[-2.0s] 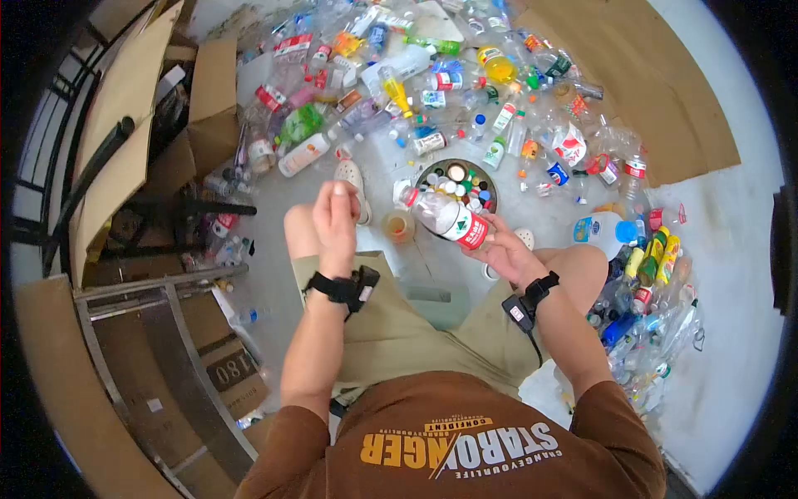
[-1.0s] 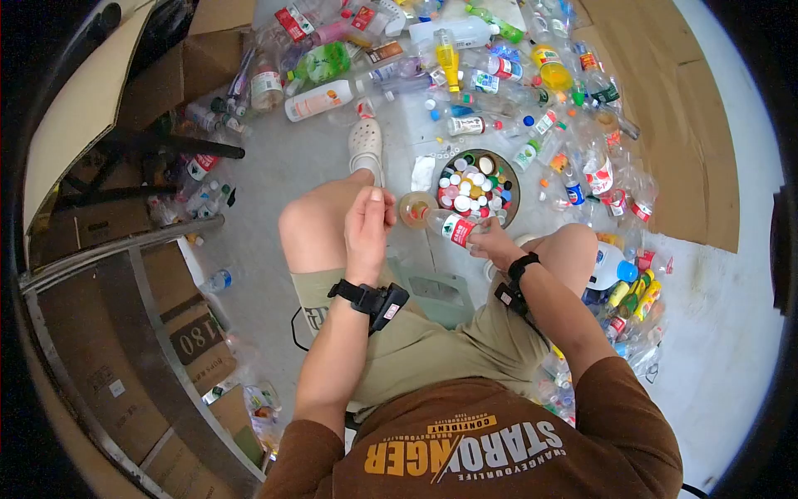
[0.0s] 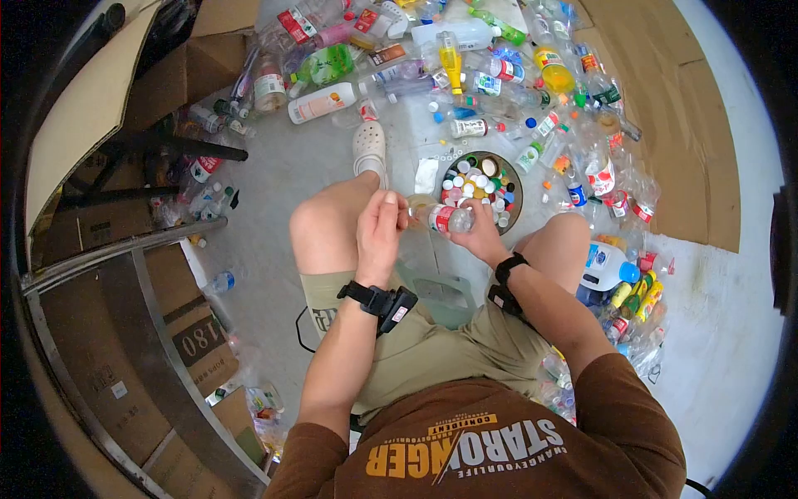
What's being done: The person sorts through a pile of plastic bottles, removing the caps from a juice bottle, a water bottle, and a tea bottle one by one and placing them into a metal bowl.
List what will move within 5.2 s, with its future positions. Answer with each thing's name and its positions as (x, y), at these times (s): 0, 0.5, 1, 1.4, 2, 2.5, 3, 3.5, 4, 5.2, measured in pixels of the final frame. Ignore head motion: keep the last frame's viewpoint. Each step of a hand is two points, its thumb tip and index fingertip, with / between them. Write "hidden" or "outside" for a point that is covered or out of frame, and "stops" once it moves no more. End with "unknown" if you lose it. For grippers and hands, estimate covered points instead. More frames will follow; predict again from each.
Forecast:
clear water bottle with red label: (440, 218) (444, 219) (445, 221) (447, 221) (451, 223) (454, 225) (451, 224) (455, 228) (459, 223) (588, 308)
right hand: (449, 236)/(465, 205) (452, 236)/(469, 207) (453, 238)/(472, 212) (455, 237)/(474, 213) (457, 237)/(478, 213) (458, 238)/(479, 216) (460, 238)/(481, 216) (461, 238)/(480, 218) (472, 230)/(485, 219) (594, 338)/(575, 320)

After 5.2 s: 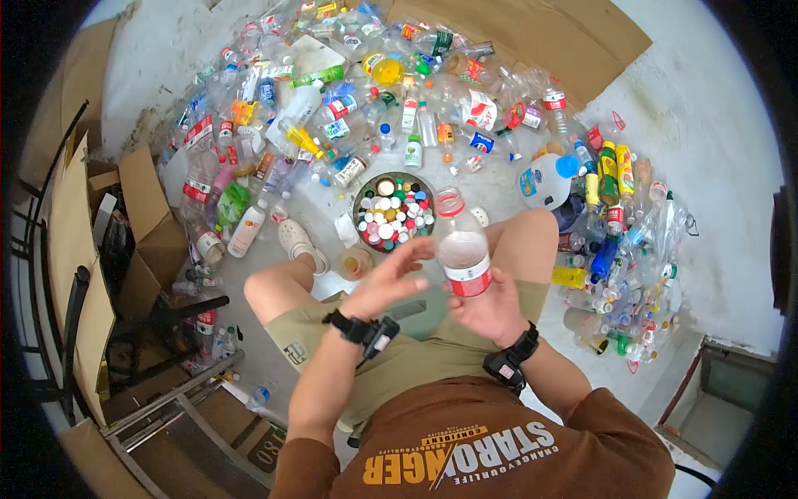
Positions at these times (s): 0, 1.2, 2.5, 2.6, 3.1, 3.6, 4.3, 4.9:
clear water bottle with red label: (461, 247) (590, 225) (558, 235) (558, 235) hidden hidden hidden hidden
left hand: (426, 281)/(429, 240) (400, 282)/(391, 248) (402, 275)/(398, 259) (407, 271)/(403, 255) (394, 278)/(388, 259) (259, 347)/(256, 339) (341, 380)/(346, 376) (276, 341)/(272, 341)
right hand: (495, 268)/(456, 267) (610, 254)/(613, 247) (561, 237)/(569, 235) (561, 238)/(571, 235) (560, 231)/(560, 225) (445, 197)/(437, 197) (442, 211)/(439, 213) (427, 214)/(426, 216)

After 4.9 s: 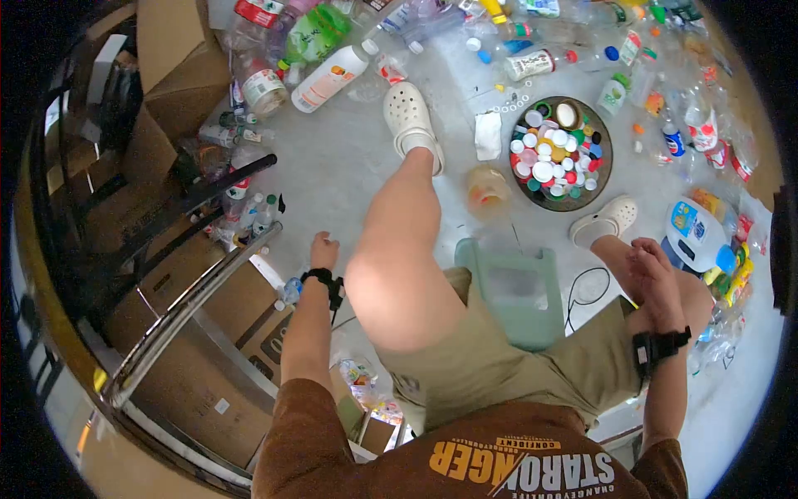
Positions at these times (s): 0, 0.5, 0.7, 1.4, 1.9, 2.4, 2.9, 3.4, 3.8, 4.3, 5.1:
clear water bottle with green label: (264, 217) (264, 217) (267, 216) (286, 207) (621, 423) (637, 429) (623, 421) (620, 419) (615, 425) (615, 413) (606, 431)
green bottle cap: (272, 200) (275, 197) (276, 196) (244, 283) outside outside outside outside outside outside outside
left hand: (335, 243)/(328, 237) (282, 203)/(270, 195) (283, 204)/(273, 199) (267, 261)/(253, 248) (555, 458)/(572, 454) (579, 455)/(592, 457) (561, 432)/(557, 416) (549, 442)/(541, 420) (575, 461)/(568, 450) (535, 380)/(514, 376) (548, 424)/(515, 407)
right hand: (641, 253)/(633, 245) (628, 235)/(623, 231) (614, 220)/(610, 218) (625, 258)/(616, 241) (679, 327)/(643, 313) (683, 339)/(665, 323) (674, 358)/(658, 323) (680, 344)/(662, 299) (665, 322)/(630, 323) (668, 386)/(662, 331) (673, 377)/(653, 328)

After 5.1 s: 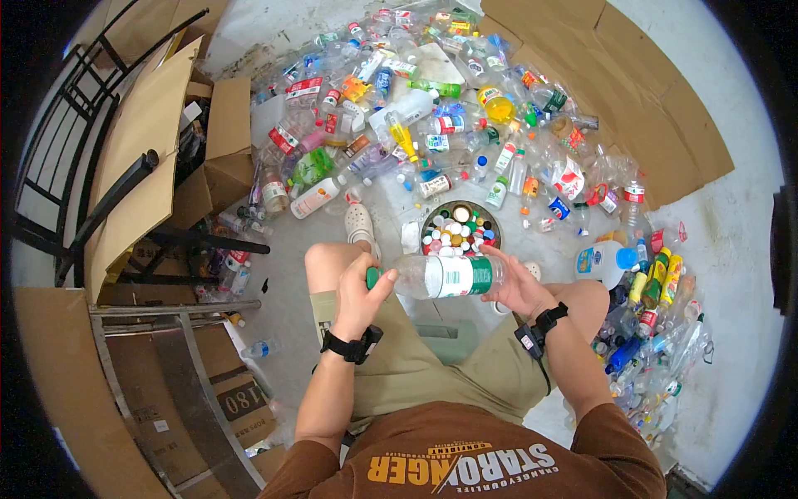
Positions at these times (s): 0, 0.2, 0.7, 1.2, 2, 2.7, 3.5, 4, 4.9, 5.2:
green bottle cap: (373, 278) (379, 283) (378, 282) (374, 281) (374, 280) (365, 274) (371, 275) (353, 265) (300, 281) (296, 285)
left hand: (395, 271)/(377, 273) (401, 276)/(382, 273) (397, 274)/(380, 272) (391, 272)/(378, 271) (391, 270)/(382, 268) (382, 264)/(375, 263) (387, 265)/(380, 264) (361, 253)/(369, 260) (283, 270)/(306, 271) (281, 274)/(302, 274)
right hand: (509, 262)/(481, 250) (505, 268)/(479, 269) (507, 269)/(478, 264) (509, 271)/(478, 270) (502, 268)/(477, 267) (501, 264)/(479, 254) (499, 269)/(478, 256) (495, 272)/(483, 254) (471, 271)/(476, 258) (456, 269)/(466, 254)

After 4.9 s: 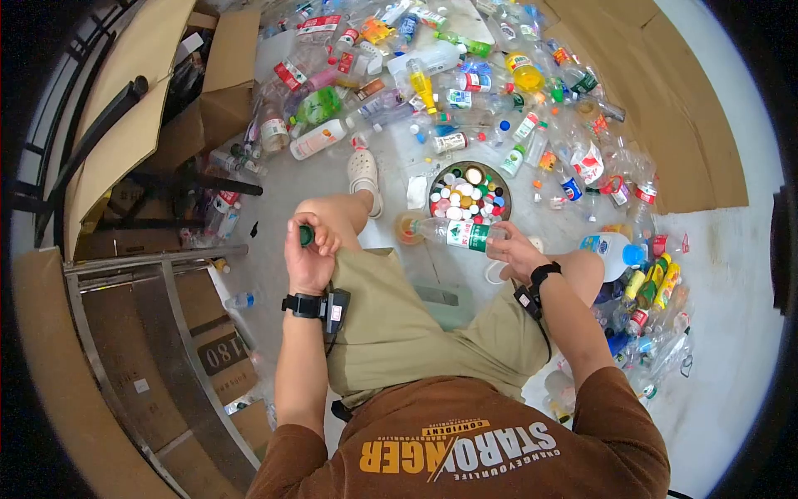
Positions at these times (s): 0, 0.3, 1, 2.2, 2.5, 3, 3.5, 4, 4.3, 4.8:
clear water bottle with green label: (459, 233) (449, 231) (436, 223) (438, 223) (441, 225) (459, 201) (508, 262) (482, 304) (488, 307) (471, 294)
green bottle cap: (305, 235) (301, 238) (302, 237) (302, 238) (302, 238) (312, 233) (363, 251) (377, 254) (376, 259) (371, 251)
left hand: (287, 219)/(313, 223) (283, 224)/(308, 225) (285, 221)/(310, 224) (285, 221)/(311, 224) (285, 221)/(311, 226) (296, 216)/(320, 221) (345, 226)/(379, 241) (364, 221)/(387, 237) (369, 227)/(385, 247) (357, 219)/(376, 245)
right hand: (489, 241)/(492, 226) (472, 236)/(482, 221) (450, 236)/(456, 204) (450, 232)/(458, 202) (452, 234)/(459, 205) (502, 215)/(503, 192) (589, 333)/(575, 265) (519, 363)/(556, 304) (534, 352)/(564, 305) (509, 343)/(538, 298)

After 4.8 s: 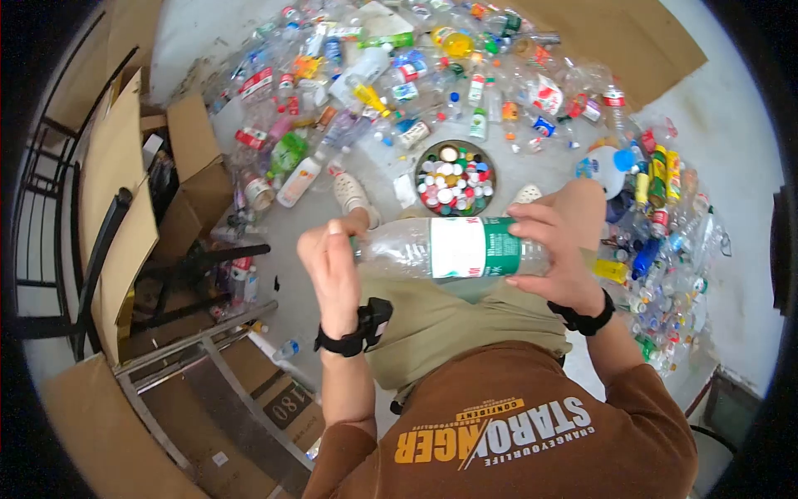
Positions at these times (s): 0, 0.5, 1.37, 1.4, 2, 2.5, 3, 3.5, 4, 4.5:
clear water bottle with green label: (451, 248) (449, 240) (461, 262) (461, 264) (508, 254) (581, 236) (504, 213) (546, 248) (664, 239) (645, 275)
green bottle cap: (354, 248) (358, 250) (365, 263) (365, 264) (398, 217) hidden hidden hidden hidden hidden
left hand: (330, 226)/(358, 242) (338, 231)/(363, 241) (345, 244)/(373, 247) (346, 245)/(372, 247) (389, 195)/(413, 211) (447, 182)/(441, 183) (526, 261)/(509, 214) (502, 270)/(518, 215) (445, 234)/(437, 202) (452, 239)/(452, 213)
right hand: (509, 281)/(513, 227) (521, 244)/(519, 200) (528, 256)/(510, 234) (526, 257)/(507, 240) (556, 280)/(555, 242) (622, 282)/(610, 253) (537, 268)/(527, 238) (582, 262)/(584, 233) (667, 278)/(671, 278) (645, 301)/(649, 304)

